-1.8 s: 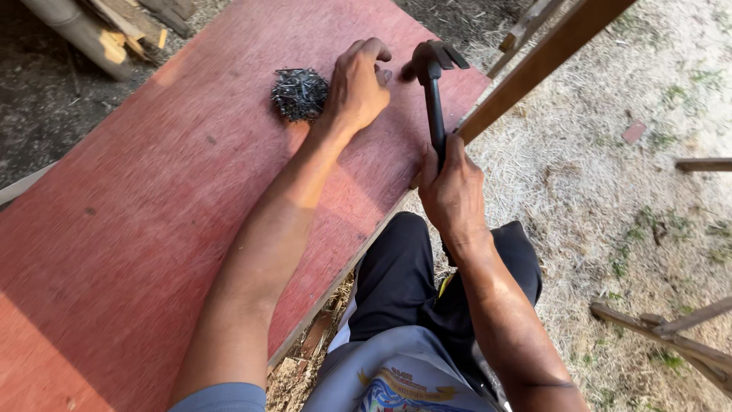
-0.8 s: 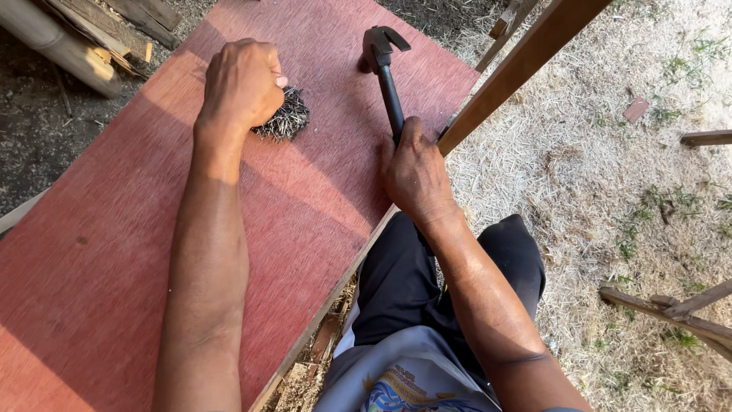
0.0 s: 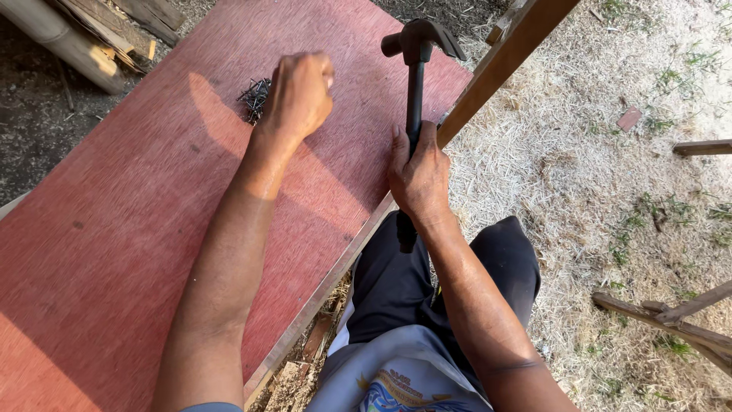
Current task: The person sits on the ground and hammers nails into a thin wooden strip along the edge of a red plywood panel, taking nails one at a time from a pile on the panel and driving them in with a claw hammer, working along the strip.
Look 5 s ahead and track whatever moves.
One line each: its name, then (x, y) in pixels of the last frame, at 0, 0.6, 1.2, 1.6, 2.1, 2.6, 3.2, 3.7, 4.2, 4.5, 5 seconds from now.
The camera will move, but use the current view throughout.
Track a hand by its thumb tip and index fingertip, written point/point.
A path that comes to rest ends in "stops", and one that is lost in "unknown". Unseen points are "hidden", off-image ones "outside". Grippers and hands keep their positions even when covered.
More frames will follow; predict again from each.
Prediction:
claw hammer with black grip: (414, 109) (411, 112) (412, 113) (412, 112) (403, 100) (380, 81) (396, 68) (390, 59) (374, 65) (380, 66) (362, 82)
small steel nail: hidden (305, 79) (312, 81) (324, 33) (330, 41) (334, 43) hidden hidden hidden hidden hidden
left hand: (323, 73)/(327, 75) (298, 75)/(297, 75) (307, 82)/(305, 81) (323, 32)/(322, 33) (324, 43)/(331, 35) (333, 45)/(337, 42) (324, 48)/(331, 35) (315, 51)/(313, 29) (320, 45)/(314, 28) (317, 44)/(316, 25) (317, 36)/(308, 28)
right hand: (396, 129)/(412, 136) (393, 132)/(409, 136) (395, 131)/(410, 137) (394, 132)/(411, 140) (389, 115)/(408, 112) (368, 91)/(388, 97) (377, 74)/(395, 76) (374, 75)/(391, 78) (366, 82)/(383, 84) (370, 83)/(385, 89) (361, 109)/(380, 97)

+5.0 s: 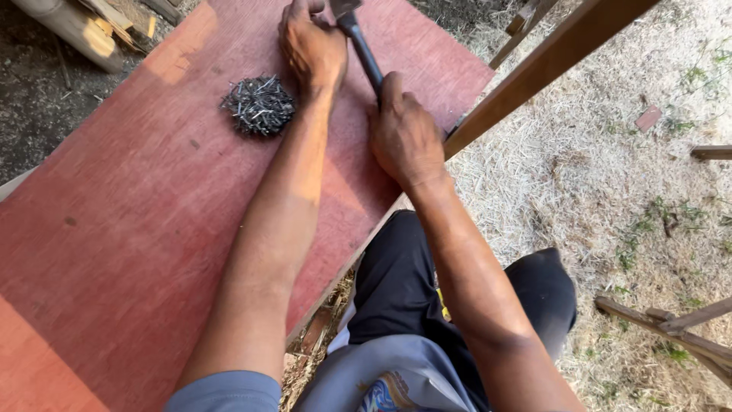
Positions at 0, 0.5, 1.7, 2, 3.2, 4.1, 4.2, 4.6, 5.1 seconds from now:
claw hammer with black grip: (374, 74) (377, 97) (372, 87) (329, 142) (297, 253) (303, 270) (321, 258) (299, 250) (300, 250)
small steel nail: hidden hidden (181, 223) (183, 217) (210, 287) (212, 282) (212, 287) (209, 295) (209, 295)
right hand: (371, 104)/(392, 91) (358, 110)/(369, 118) (349, 115)/(360, 103) (305, 166)/(312, 148) (306, 282)/(309, 249) (318, 300)/(319, 271) (315, 295)/(317, 267) (312, 282)/(316, 254) (304, 285)/(310, 252)

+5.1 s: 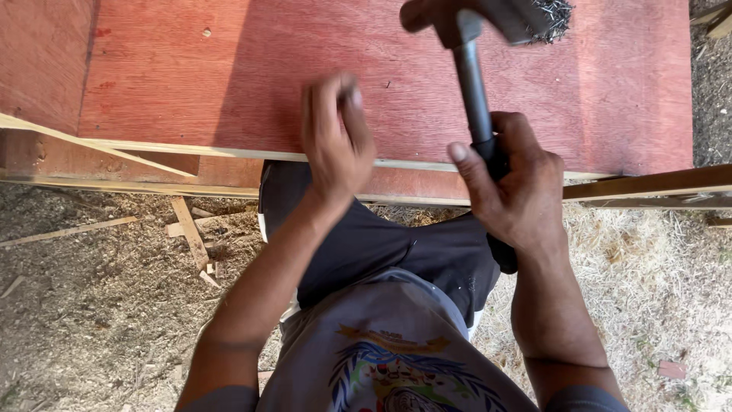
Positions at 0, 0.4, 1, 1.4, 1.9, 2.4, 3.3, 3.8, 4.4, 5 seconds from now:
claw hammer with black grip: (480, 124) (450, 128) (510, 108) (522, 98) (519, 98) (462, 110) (591, 89) (568, 94) (580, 96) (479, 67)
small steel nail: hidden hidden hidden hidden hidden hidden hidden hidden outside (394, 4)
left hand: (358, 100)/(359, 89) (347, 149)/(352, 148) (374, 131)/(359, 116) (379, 129)/(358, 138) (380, 133)/(360, 142) (382, 134)/(368, 144) (478, 65)/(468, 77) (536, 14)/outside outside (385, 1)/outside
right hand: (455, 146)/(475, 136) (445, 137)/(451, 142) (491, 123)/(489, 129) (508, 118)/(497, 125) (477, 119)/(475, 130) (459, 125)/(465, 132) (578, 76)/(569, 98) (545, 93)/(547, 105) (553, 95)/(555, 105) (456, 80)/(476, 82)

